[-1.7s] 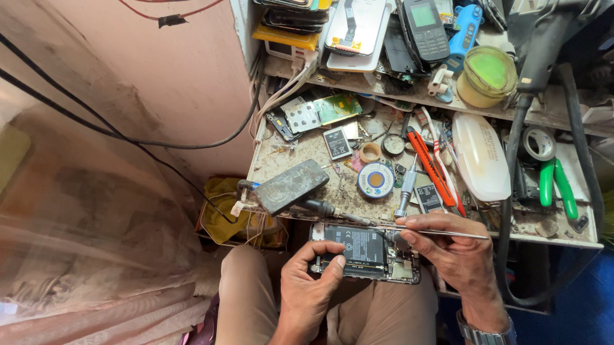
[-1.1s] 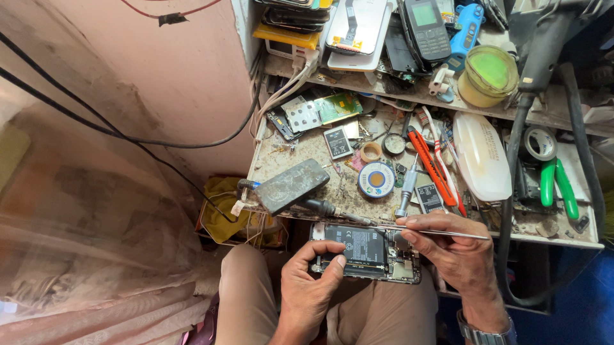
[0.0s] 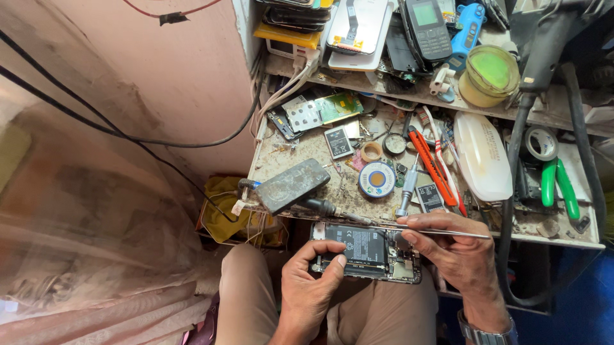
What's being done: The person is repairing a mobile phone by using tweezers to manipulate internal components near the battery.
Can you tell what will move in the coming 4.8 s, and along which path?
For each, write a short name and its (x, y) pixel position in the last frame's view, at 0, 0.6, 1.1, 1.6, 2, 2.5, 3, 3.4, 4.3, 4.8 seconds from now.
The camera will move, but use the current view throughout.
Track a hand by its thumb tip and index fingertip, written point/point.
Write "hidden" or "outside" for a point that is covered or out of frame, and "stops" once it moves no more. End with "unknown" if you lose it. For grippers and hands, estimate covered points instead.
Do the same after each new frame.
opened smartphone with exposed battery: (366, 253) (367, 253) (364, 253) (363, 252) (361, 252) (362, 252) (360, 254) (339, 284) (336, 320) (340, 320)
metal tweezers: (433, 231) (433, 231) (439, 228) (440, 225) (435, 239) (431, 237) (435, 236) (434, 225) (386, 341) (385, 339)
left hand: (345, 261)/(345, 249) (344, 261)/(344, 251) (344, 263)/(344, 254) (342, 262)/(342, 257) (342, 262)/(341, 257) (341, 263)/(340, 258) (339, 264)/(339, 260) (316, 296)/(316, 291) (308, 322)/(320, 319) (318, 332)/(322, 325)
right hand: (407, 237)/(407, 223) (408, 237)/(408, 224) (414, 231)/(414, 218) (417, 226)/(419, 214) (410, 241)/(412, 230) (405, 239)/(408, 229) (410, 238)/(410, 227) (407, 223)/(410, 216) (363, 344)/(365, 327) (365, 344)/(368, 331)

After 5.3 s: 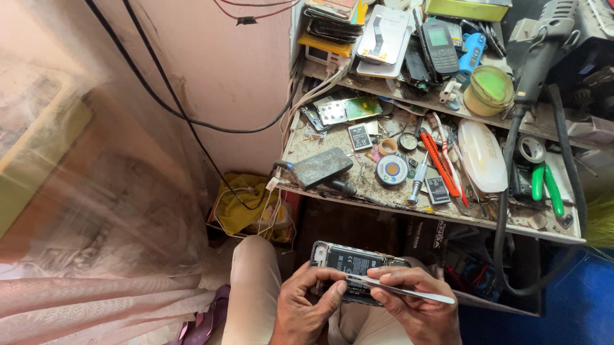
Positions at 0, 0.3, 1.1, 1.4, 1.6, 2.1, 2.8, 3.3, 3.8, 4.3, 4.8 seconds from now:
opened smartphone with exposed battery: (359, 274) (358, 276) (358, 280) (358, 282) (358, 283) (357, 288) (357, 289) (355, 284) stops
metal tweezers: (399, 289) (398, 293) (404, 303) (401, 304) (397, 302) (394, 303) (394, 299) (397, 300) (388, 295) (395, 298) (356, 289)
left hand: (344, 284)/(344, 279) (344, 285)/(343, 283) (337, 287)/(338, 287) (335, 287)/(339, 287) (333, 287)/(338, 288) (332, 288)/(337, 293) (333, 287)/(339, 291) (326, 281)/(339, 282) (319, 278)/(339, 274) (326, 282)/(339, 276) (331, 285)/(336, 275)
right hand: (382, 294)/(385, 280) (380, 298)/(383, 285) (380, 306)/(387, 291) (377, 307)/(385, 291) (375, 307)/(381, 290) (372, 310)/(377, 292) (374, 304)/(377, 290) (374, 305)/(379, 290) (367, 303)/(371, 288) (370, 300)/(377, 288) (375, 312)/(368, 303)

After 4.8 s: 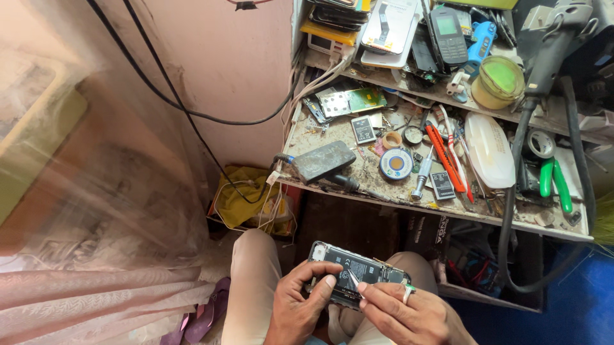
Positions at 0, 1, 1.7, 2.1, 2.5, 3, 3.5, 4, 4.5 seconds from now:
opened smartphone with exposed battery: (357, 278) (350, 283) (351, 284) (351, 281) (350, 277) (355, 263) stops
metal tweezers: (358, 285) (382, 308) (418, 312) (398, 302) (387, 297) (393, 276) (407, 266) (384, 287) (386, 290)
left hand: (332, 280)/(337, 271) (339, 283)/(336, 272) (335, 277)/(334, 267) (334, 276)/(335, 266) (332, 272)/(334, 262) (330, 260)/(339, 256) (328, 260)/(335, 265) (314, 261)/(333, 263) (311, 261)/(332, 266)
right hand: (377, 308)/(370, 300) (367, 308)/(382, 297) (393, 305)/(403, 291) (376, 300)/(384, 287) (364, 295)/(372, 282) (370, 280)/(378, 267) (383, 271)/(387, 260) (363, 281)/(374, 271) (361, 281)/(375, 274)

